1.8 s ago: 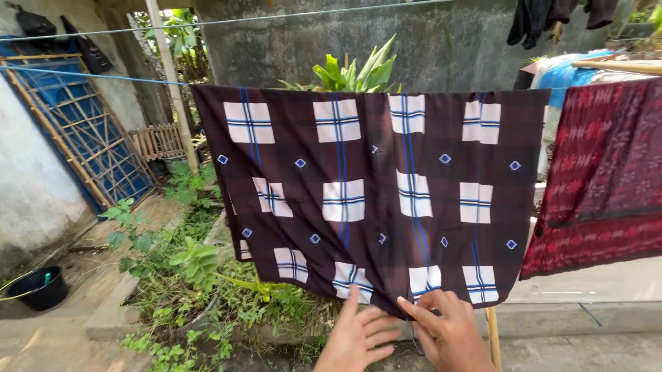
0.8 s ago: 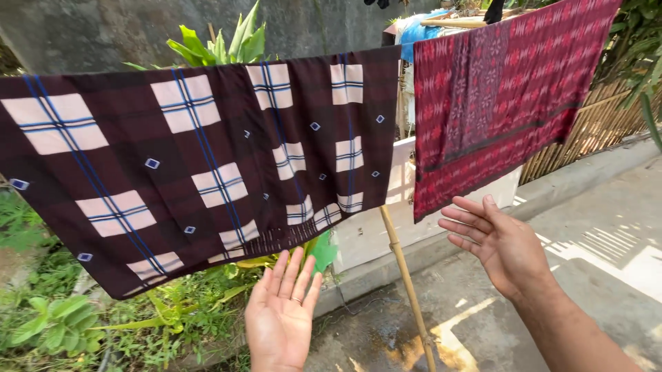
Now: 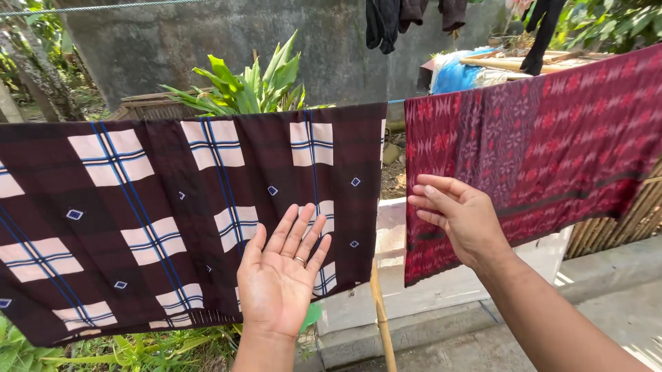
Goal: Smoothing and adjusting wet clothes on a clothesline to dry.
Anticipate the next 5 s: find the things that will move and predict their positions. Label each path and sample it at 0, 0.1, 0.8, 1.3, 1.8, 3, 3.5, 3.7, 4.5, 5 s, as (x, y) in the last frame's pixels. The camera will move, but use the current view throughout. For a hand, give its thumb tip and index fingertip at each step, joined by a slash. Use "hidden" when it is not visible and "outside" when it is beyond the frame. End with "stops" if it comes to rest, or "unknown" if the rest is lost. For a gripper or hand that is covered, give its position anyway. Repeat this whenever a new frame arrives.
dark maroon and white plaid sarong: (181, 227) (181, 227) (176, 202) (183, 205) (198, 230) (208, 212) (186, 237) (201, 228) (272, 184) (272, 184)
red and purple floral sarong: (533, 160) (533, 160) (533, 160) (533, 160) (533, 160) (533, 160) (533, 160) (533, 160) (533, 160) (544, 133)
left hand: (259, 227)/(298, 206) (265, 214)/(303, 195) (280, 150)/(316, 141) (284, 156)/(317, 148) (178, 205)/(217, 188) outside outside unknown
right hand: (430, 187)/(421, 179) (416, 178)/(408, 171) (371, 145)/(376, 125) (407, 146)/(410, 131) (388, 162)/(378, 154) (213, 165)/(211, 162) (248, 158)/(245, 158) (285, 167)/(282, 166) (488, 139)/(462, 135) (536, 140)/(501, 138)

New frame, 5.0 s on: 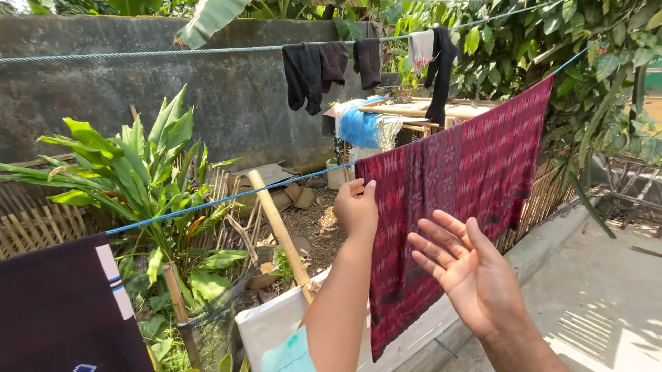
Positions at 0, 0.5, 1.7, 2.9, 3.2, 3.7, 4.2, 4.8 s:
red and purple floral sarong: (460, 186) (468, 188) (413, 233) (414, 241) (420, 238) (447, 250) (427, 242) (465, 264)
left hand: (373, 182)/(360, 181) (372, 170)/(368, 175) (328, 333)/(326, 330) outside outside outside outside outside
right hand: (476, 218)/(437, 213) (466, 236)/(430, 235) (414, 302)/(392, 303) outside outside (627, 282)/(614, 269) outside/(495, 363) outside

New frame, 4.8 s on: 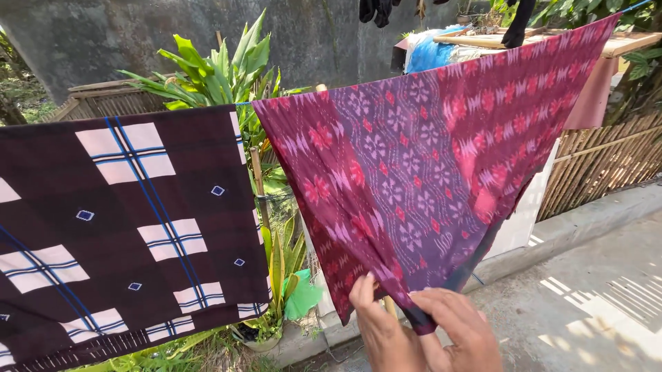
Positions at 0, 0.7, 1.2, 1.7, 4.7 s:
red and purple floral sarong: (434, 170) (447, 162) (433, 166) (438, 163) (466, 141)
left hand: (414, 303)/(364, 278) (395, 308)/(372, 297) (367, 330)/(375, 321) (392, 329)/(396, 328) unknown
right hand: (425, 317)/(419, 295) (502, 264)/(480, 228) (426, 310)/(412, 288) (424, 330)/(416, 300) outside

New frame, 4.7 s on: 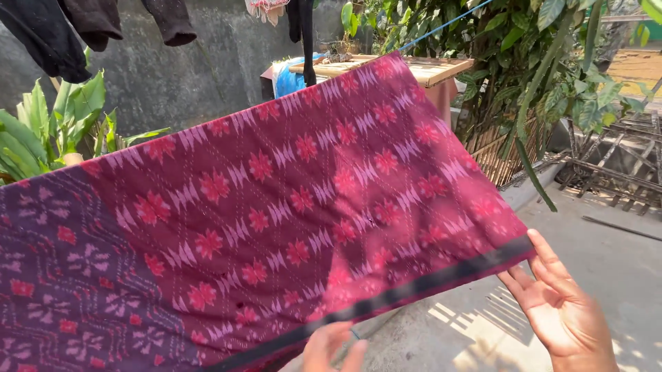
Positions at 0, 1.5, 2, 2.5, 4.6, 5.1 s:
red and purple floral sarong: (248, 222) (244, 238) (229, 258) (196, 278) (227, 258) (230, 255)
right hand: (541, 264)/(529, 232) (520, 267)/(542, 235) (486, 261)/(463, 257) (320, 348)/(308, 343) (357, 319)/(349, 322) (308, 358)/(296, 347)

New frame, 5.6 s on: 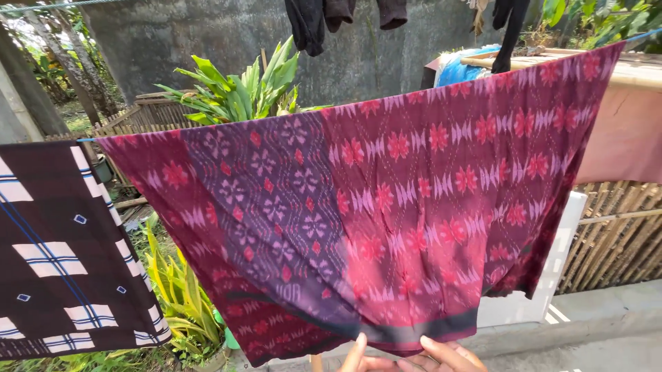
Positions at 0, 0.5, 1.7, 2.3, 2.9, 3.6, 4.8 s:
left hand: (363, 341)/(389, 363) (380, 346)/(389, 339) (322, 358)/(330, 350) outside/(163, 366) outside (156, 348)/(143, 352) outside
right hand: (433, 344)/(426, 326) (453, 322)/(447, 317) (489, 325)/(482, 323) (505, 310)/(490, 314) (507, 310)/(497, 304) (507, 273)/(503, 270) (504, 290)/(498, 289)

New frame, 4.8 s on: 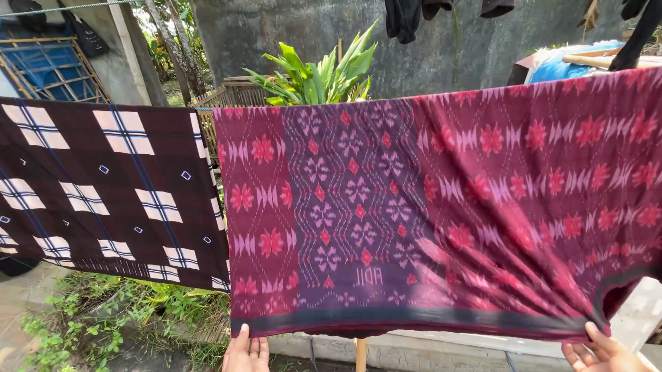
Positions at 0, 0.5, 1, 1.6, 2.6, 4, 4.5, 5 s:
red and purple floral sarong: (450, 207) (451, 207) (447, 199) (444, 203) (436, 194) (442, 201) (445, 194) (448, 187)
left hand: (243, 326)/(244, 323) (290, 327)/(267, 325) (504, 334)/(515, 306) (457, 318)/(469, 293) (440, 286)/(455, 272) (442, 331)/(454, 322) (370, 320)/(367, 310) (302, 282)/(289, 277)
right hand: (589, 322)/(581, 319) (583, 328)/(573, 325) (544, 326)/(534, 319) outside unknown

